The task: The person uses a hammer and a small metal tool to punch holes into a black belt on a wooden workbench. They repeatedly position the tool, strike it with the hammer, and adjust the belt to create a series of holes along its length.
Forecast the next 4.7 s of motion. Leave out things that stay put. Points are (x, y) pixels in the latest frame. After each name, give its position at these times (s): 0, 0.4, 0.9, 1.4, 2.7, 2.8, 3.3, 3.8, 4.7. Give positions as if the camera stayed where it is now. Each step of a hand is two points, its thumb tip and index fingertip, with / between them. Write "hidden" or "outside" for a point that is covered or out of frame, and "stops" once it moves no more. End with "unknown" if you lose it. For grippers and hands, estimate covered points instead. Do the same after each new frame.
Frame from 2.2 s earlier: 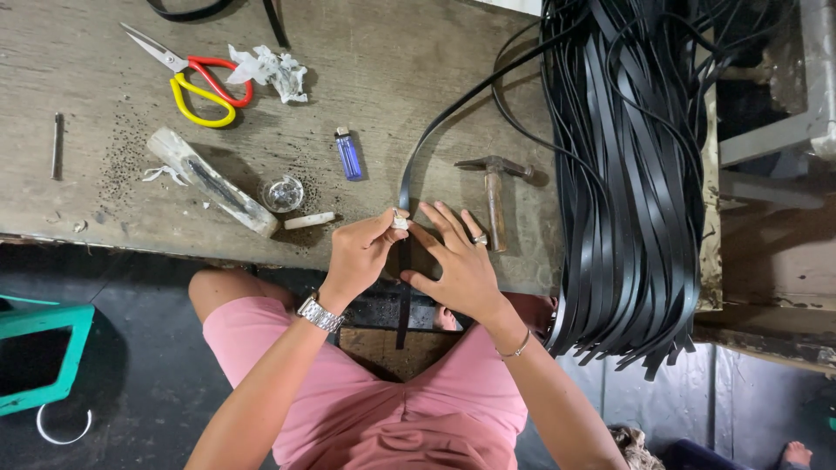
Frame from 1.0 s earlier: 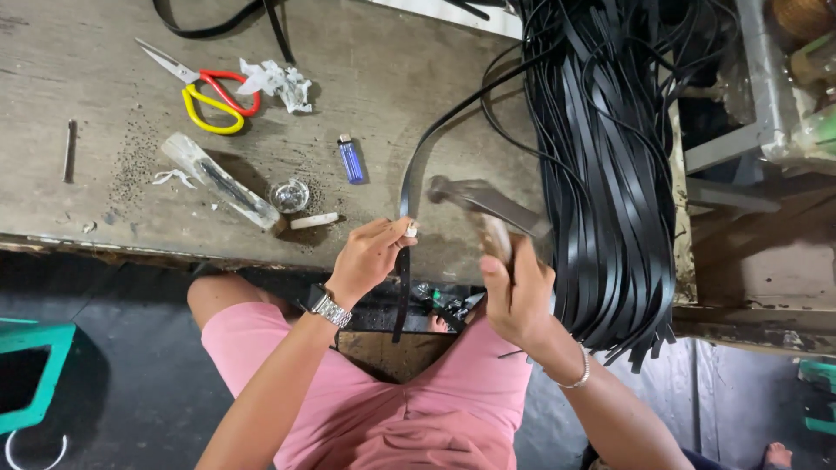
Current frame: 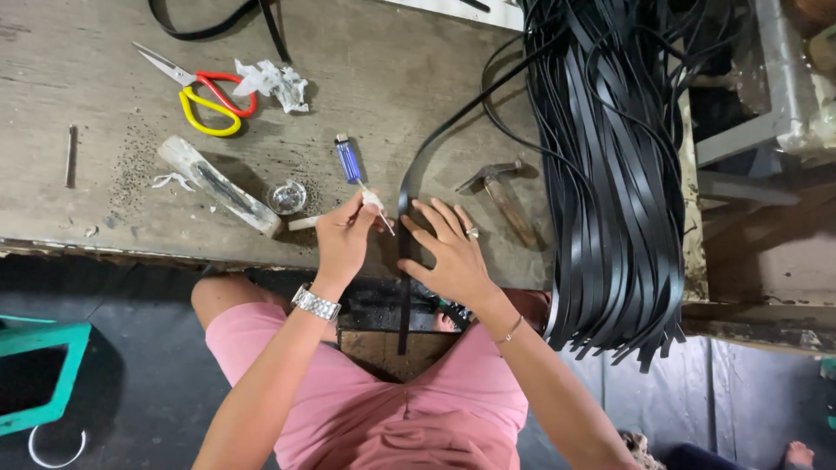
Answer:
small metal punch with white wrapping: (374, 204) (393, 213) (399, 219) (410, 228) (412, 230) (396, 225) (394, 313) (360, 293) (407, 330)
black belt strap: (417, 157) (422, 161) (421, 165) (425, 159) (426, 157) (422, 159) (423, 160) (409, 161) (434, 165)
left hand: (373, 203)/(378, 195) (397, 224)/(390, 207) (406, 226)/(404, 213) (409, 231)/(414, 221) (411, 238)/(410, 227) (404, 229)/(399, 235) (405, 317)/(405, 310) (366, 297)/(367, 284) (415, 340)/(411, 320)
right hand: (396, 263)/(403, 220) (397, 271)/(404, 226) (397, 273)/(407, 227) (502, 211)/(519, 205) (408, 256)/(411, 217) (394, 261)/(404, 227) (398, 265)/(420, 211) (405, 294)/(387, 261) (420, 226)/(420, 242)

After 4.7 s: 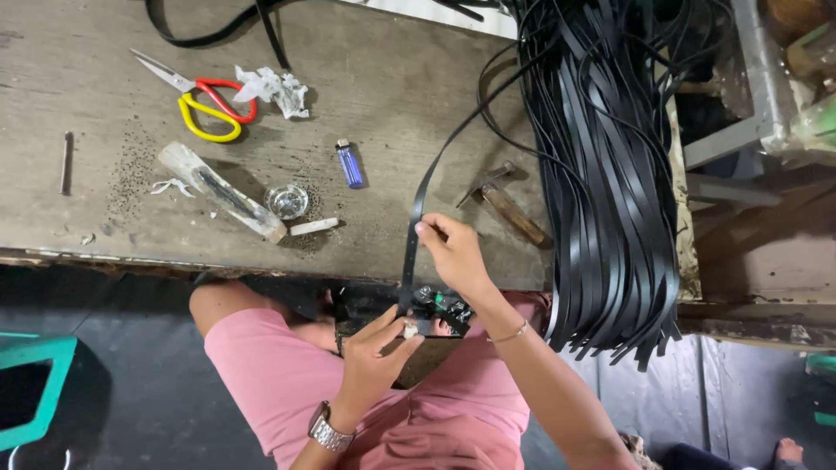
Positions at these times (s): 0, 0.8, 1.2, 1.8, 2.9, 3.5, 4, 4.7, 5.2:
small metal punch with white wrapping: (410, 329) (412, 327) (419, 336) (410, 333) (385, 205) (388, 208) (387, 207) (392, 214) (399, 223)
black belt strap: (434, 164) (415, 161) (420, 163) (419, 159) (409, 154) (407, 157) (408, 156) (411, 152) (415, 153)
left hand: (418, 339)/(413, 320) (421, 333)/(412, 312) (426, 339)/(416, 318) (419, 337)/(409, 317) (396, 211)/(383, 198) (395, 217)/(388, 209) (397, 217)/(391, 202) (402, 222)/(397, 208) (405, 231)/(406, 219)
right hand: (421, 226)/(421, 242) (404, 259)/(407, 222) (401, 264)/(411, 208) (402, 265)/(413, 210) (401, 271)/(400, 216) (399, 271)/(400, 217) (400, 270)/(400, 217) (398, 271)/(398, 213) (477, 205)/(484, 185)

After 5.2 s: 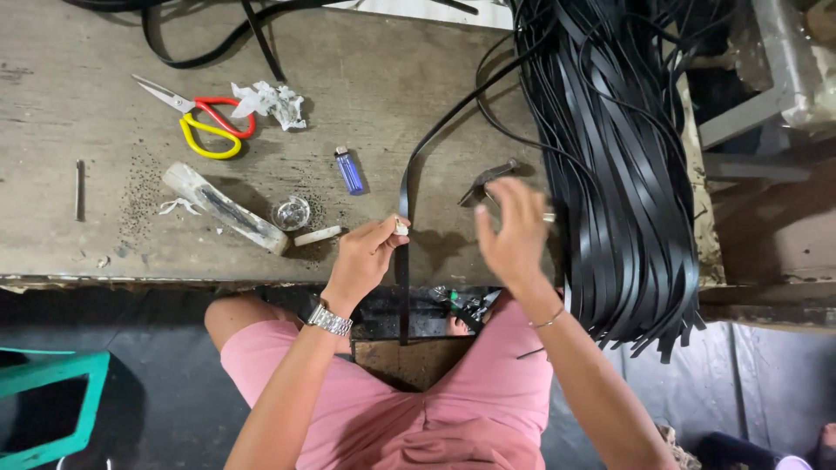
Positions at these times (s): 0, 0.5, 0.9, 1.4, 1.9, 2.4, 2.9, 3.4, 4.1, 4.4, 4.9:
hammer with wooden handle: (496, 183) (489, 203) (454, 236) (501, 198) (505, 198) (505, 198) (505, 198) (505, 198) (447, 203) (452, 205) (508, 202)
small metal punch with white wrapping: (401, 228) (406, 229) (410, 232) (408, 232) (401, 226) (388, 205) (391, 207) (400, 213) (408, 217) stops
left hand: (408, 236)/(408, 224) (408, 239)/(408, 224) (406, 239)/(412, 222) (409, 239)/(414, 222) (405, 233)/(405, 217) (390, 209)/(390, 196) (395, 214)/(395, 202) (403, 218)/(405, 206) (408, 225)/(410, 206) stops
right hand: (480, 205)/(485, 184) (487, 221)/(500, 207) (455, 258)/(476, 244) (500, 213)/(518, 190) (403, 255)/(405, 219) (407, 258)/(405, 222) (408, 259)/(407, 225) (493, 217)/(514, 187) (450, 225)/(469, 221) (454, 235)/(476, 241) (420, 244)/(422, 214)

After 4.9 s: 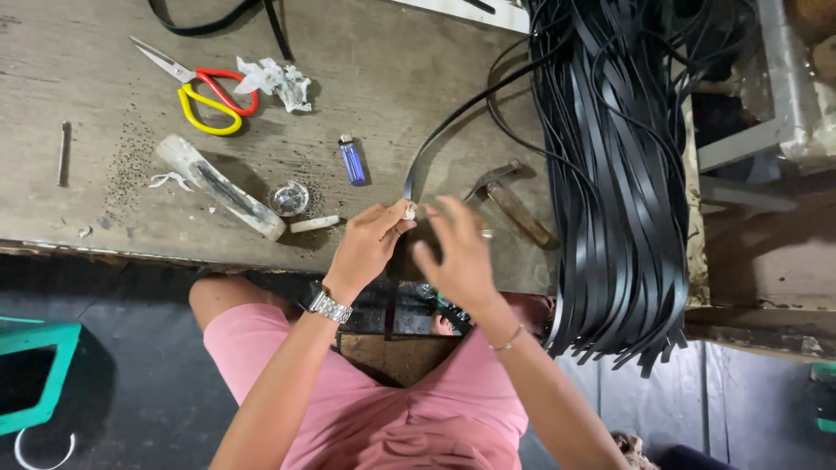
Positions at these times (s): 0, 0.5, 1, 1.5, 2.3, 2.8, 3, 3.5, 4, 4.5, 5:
small metal punch with white wrapping: (409, 211) (375, 290) (361, 294) (391, 301) (369, 288) (366, 288) (366, 289) stops
black belt strap: (422, 149) (419, 156) (395, 163) (411, 168) stops
left hand: (409, 222)/(410, 206) (376, 293)/(382, 292) (359, 295)/(371, 285) (393, 303)/(399, 294) (361, 285)/(366, 271) (355, 283)/(365, 278) (355, 285)/(365, 282) (357, 287)/(366, 287) (361, 288)/(367, 288) (363, 296)/(362, 295) (366, 297)/(363, 302)
right hand: (418, 242)/(422, 212) (388, 261)/(417, 206) (390, 365)/(403, 354) (431, 311)/(425, 304) (493, 241)/(495, 250) (438, 320)/(437, 314) (430, 324)/(427, 316) (427, 324)/(421, 320) (426, 325)/(420, 321) (428, 326)/(422, 323) (429, 329)/(431, 322)

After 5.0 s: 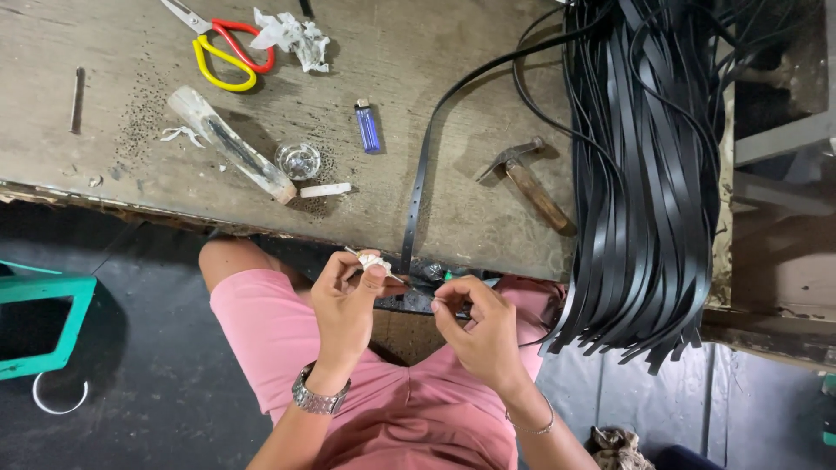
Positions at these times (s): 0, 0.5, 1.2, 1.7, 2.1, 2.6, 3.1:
left hand: (372, 265)/(369, 270) (382, 265)/(373, 273) (368, 258)/(380, 265) (373, 258)/(381, 267) (376, 263)/(380, 271) (384, 271)/(381, 275) (387, 277)/(380, 277)

